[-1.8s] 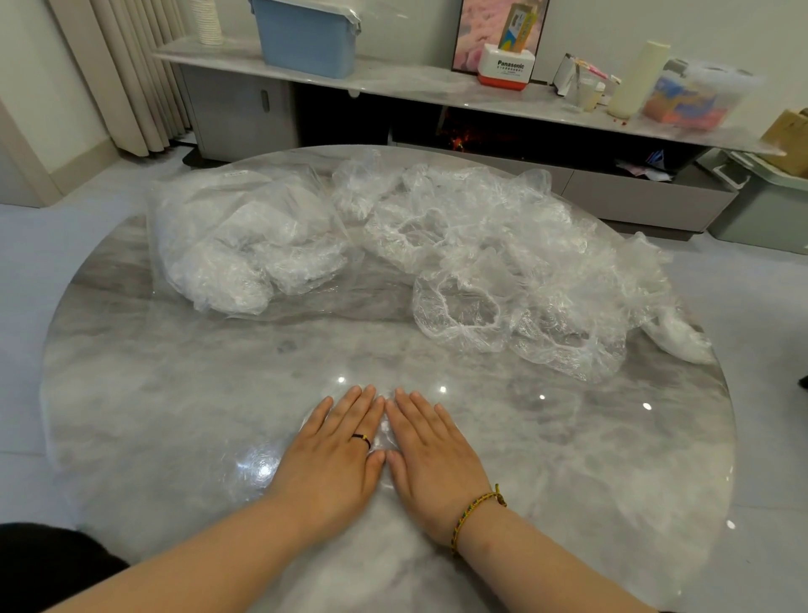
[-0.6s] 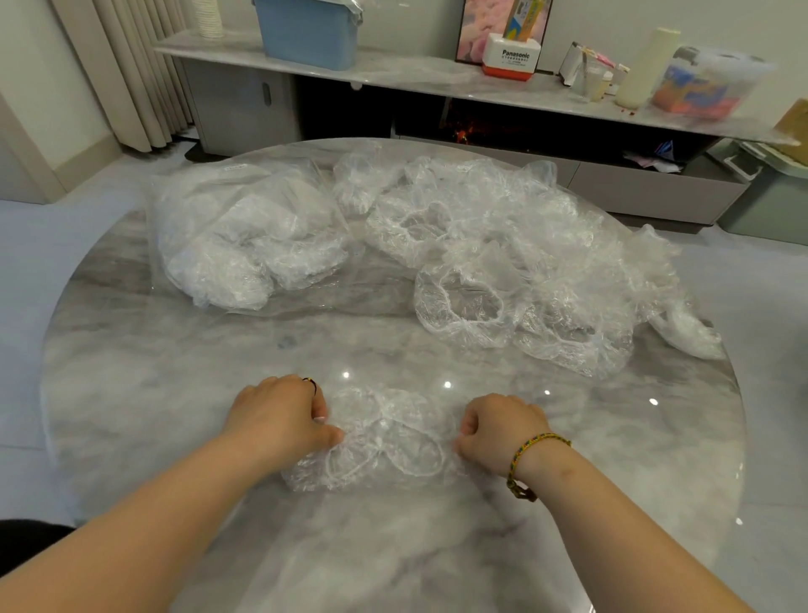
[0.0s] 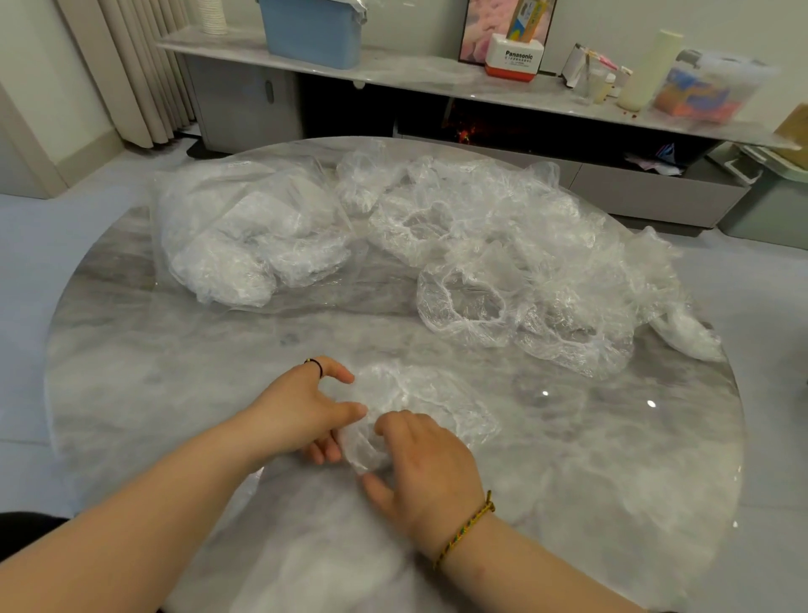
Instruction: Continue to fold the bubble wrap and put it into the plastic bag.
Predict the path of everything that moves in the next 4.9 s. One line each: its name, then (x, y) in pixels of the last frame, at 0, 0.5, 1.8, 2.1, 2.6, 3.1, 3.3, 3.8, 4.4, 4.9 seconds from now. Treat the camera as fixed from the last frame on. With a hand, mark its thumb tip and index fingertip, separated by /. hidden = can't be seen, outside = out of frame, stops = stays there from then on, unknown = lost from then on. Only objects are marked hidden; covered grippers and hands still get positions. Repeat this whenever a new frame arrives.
clear elastic-edged plastic wrap: (410, 407) (394, 409) (397, 434) (396, 434) (394, 431) (396, 430) (403, 429) (421, 375) (264, 246) (234, 179)
large clear plastic bag: (254, 230) (254, 230) (254, 230) (254, 230) (254, 230) (254, 230) (254, 230) (254, 230) (225, 217) (242, 230)
left hand: (370, 402)/(361, 383) (357, 437)/(402, 380) (397, 448)/(378, 433) (392, 458)/(377, 434) (403, 426)/(382, 351) (379, 417)/(374, 409) (389, 414)/(383, 391) (229, 274)/(219, 237) (188, 238)/(161, 182) (199, 322)/(193, 228)
right hand: (360, 474)/(374, 443) (393, 458)/(390, 462) (398, 435)/(386, 431) (398, 445)/(393, 442) (397, 424)/(396, 373) (399, 413)/(407, 340) (398, 422)/(395, 387) (421, 372)/(409, 367) (257, 249)/(264, 235) (236, 178)/(249, 179)

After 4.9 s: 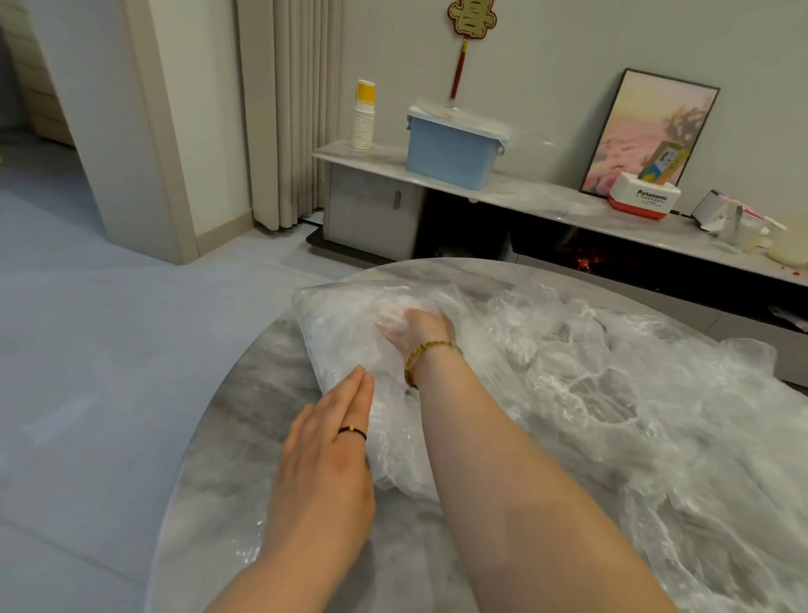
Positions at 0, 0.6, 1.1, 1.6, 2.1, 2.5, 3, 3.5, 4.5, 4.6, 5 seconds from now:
clear elastic-edged plastic wrap: (697, 550) (697, 550) (697, 550) (694, 551) outside outside outside outside outside outside outside
left hand: (340, 510)/(365, 390) (346, 468)/(349, 398) (368, 433)/(373, 374) outside/(561, 570) outside outside outside outside outside outside outside
right hand: (403, 319)/(408, 314) (387, 317)/(431, 300) (478, 486)/(467, 438) outside/(711, 588) outside outside outside outside outside outside outside

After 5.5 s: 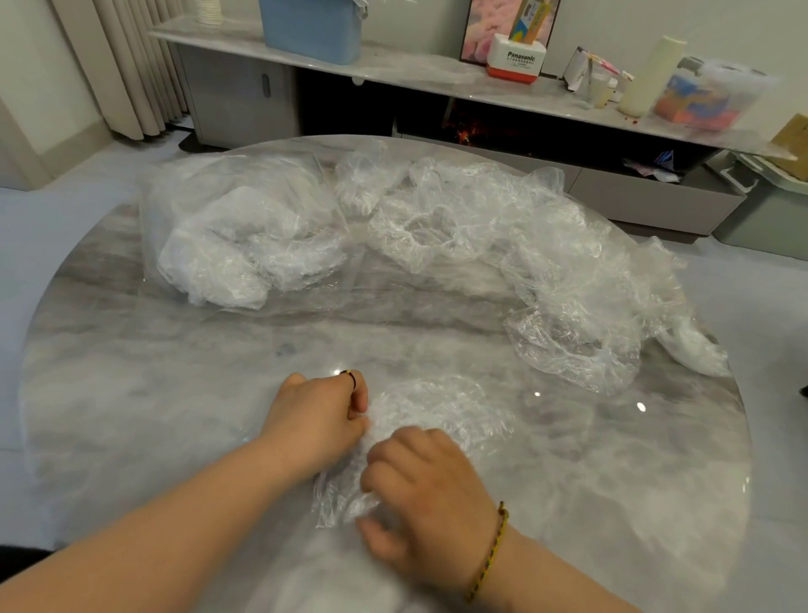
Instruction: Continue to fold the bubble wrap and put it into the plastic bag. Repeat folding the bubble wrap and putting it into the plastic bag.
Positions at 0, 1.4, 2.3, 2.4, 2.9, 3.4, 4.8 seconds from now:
clear elastic-edged plastic wrap: (404, 430) (415, 434) (394, 428) (392, 428) (396, 424) (401, 447) (387, 349)
large clear plastic bag: (246, 230) (246, 230) (246, 230) (246, 230) (246, 230) (246, 230) (287, 297)
left hand: (372, 399)/(362, 404) (405, 423)/(405, 352) (388, 424)/(365, 442) (374, 439)/(361, 445) (389, 421)/(369, 408) (388, 437)/(393, 419) (269, 374)/(260, 284)
right hand: (361, 509)/(369, 476) (429, 400)/(440, 353) (404, 412)/(389, 435) (403, 416)/(390, 439) (417, 404)/(439, 350) (401, 450)/(409, 443) (377, 375)/(373, 358)

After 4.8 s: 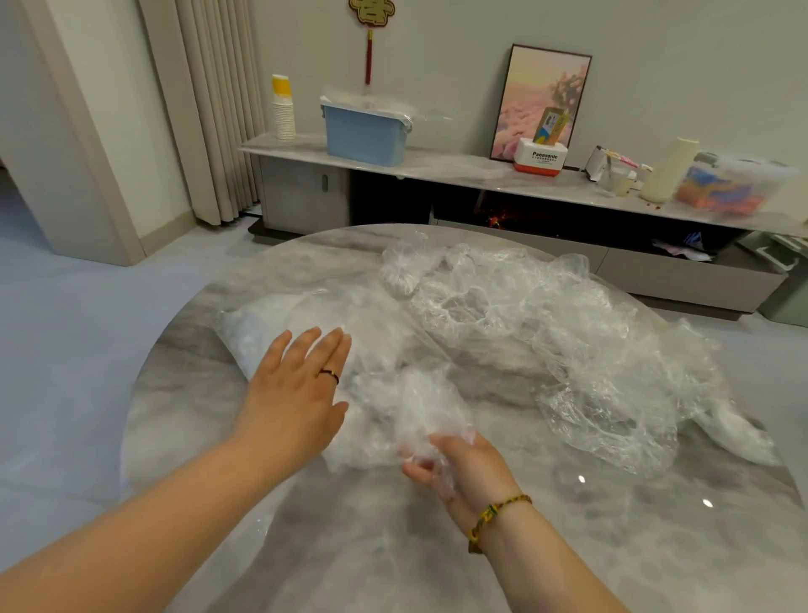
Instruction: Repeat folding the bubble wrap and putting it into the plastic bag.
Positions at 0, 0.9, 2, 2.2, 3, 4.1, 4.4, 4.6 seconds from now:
clear elastic-edged plastic wrap: (429, 417) (398, 336) (377, 291) (383, 292) hidden hidden hidden hidden
clear elastic-edged plastic wrap: (610, 423) (610, 423) (610, 423) (610, 423) (610, 423) (602, 417) (540, 400) (462, 435)
large clear plastic bag: (341, 367) (343, 377) (330, 340) (335, 337) (303, 322) (292, 320) stops
left hand: (324, 435)/(324, 356) (322, 415)/(361, 360) (314, 395)/(339, 334) (288, 427)/(329, 335) (253, 352)/(262, 294) (418, 461)/(395, 463) (427, 488)/(417, 393) (426, 456)/(387, 371)
right hand: (419, 441)/(416, 424) (404, 324)/(402, 327) (368, 291)/(396, 285) (374, 307)/(405, 290) (398, 350)/(388, 340) (601, 435)/(590, 426) (535, 423)/(528, 433) (473, 446)/(493, 463)

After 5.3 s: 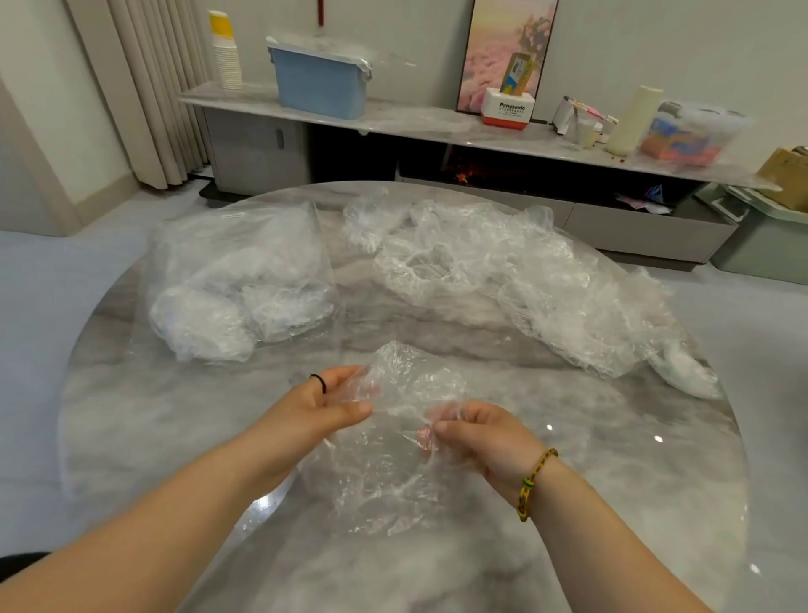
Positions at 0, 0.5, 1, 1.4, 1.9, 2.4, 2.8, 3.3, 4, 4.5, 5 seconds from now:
clear elastic-edged plastic wrap: (385, 436) (393, 415) (407, 406) (383, 444) (381, 433) (392, 449) (385, 466) (384, 461) (369, 460) (377, 429) (404, 467)
left hand: (393, 409)/(380, 367) (389, 395)/(381, 387) (351, 376)/(359, 366) (328, 463)/(336, 463) (334, 415)/(313, 436) (382, 411)/(373, 428) (379, 440)/(364, 459) (394, 460)/(385, 391) (354, 440)/(316, 447) (376, 397)/(369, 393) (398, 524)/(436, 436)
right hand: (426, 428)/(431, 427) (426, 423)/(417, 383) (465, 387)/(463, 382) (434, 475)/(438, 484) (441, 406)/(440, 416) (409, 423)/(394, 416) (397, 437)/(398, 459) (386, 464)/(387, 449) (402, 443)/(403, 421) (362, 491)/(360, 503) (403, 445)/(410, 450)

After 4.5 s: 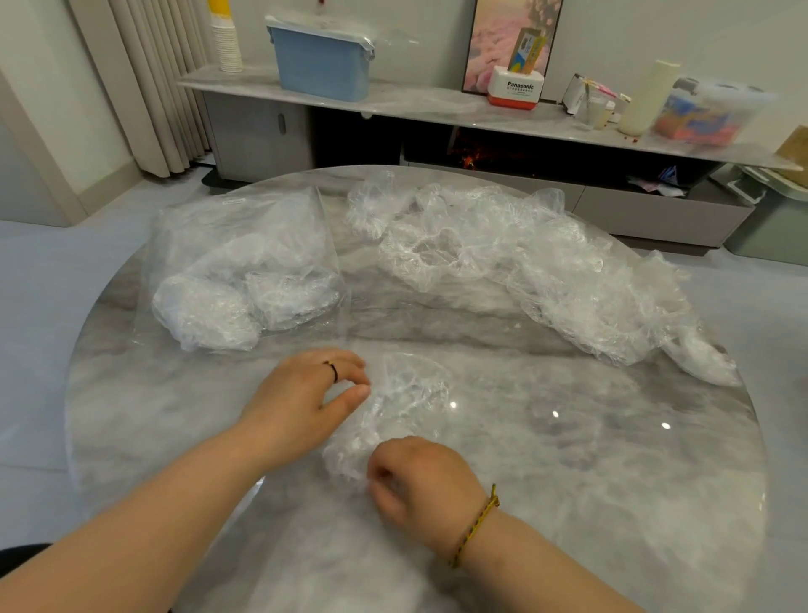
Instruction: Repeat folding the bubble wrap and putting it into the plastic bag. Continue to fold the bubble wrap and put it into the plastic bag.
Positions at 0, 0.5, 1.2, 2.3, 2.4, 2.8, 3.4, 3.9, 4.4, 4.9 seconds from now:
clear elastic-edged plastic wrap: (385, 417) (413, 456) (404, 438) (407, 427) (406, 426) (406, 428) (395, 438) (326, 349) (248, 282) (290, 231)
large clear plastic bag: (245, 269) (245, 269) (245, 269) (245, 269) (245, 269) (245, 269) (245, 269) (245, 269) (226, 257) (241, 267)
left hand: (383, 385)/(376, 381) (408, 514)/(446, 425) (382, 419)/(337, 441) (404, 431)/(383, 446) (405, 437)/(385, 454) (412, 429)/(411, 379) (387, 425)/(377, 406) (224, 280)/(219, 267) (185, 285)/(147, 235) (194, 348)/(173, 287)
right hand: (371, 480)/(369, 492) (412, 434)/(419, 439) (436, 384)/(433, 406) (427, 432)/(412, 369) (425, 437)/(412, 371) (412, 420)/(413, 386) (402, 429)/(424, 342) (316, 348)/(305, 339) (249, 288)/(250, 276) (299, 229)/(300, 234)

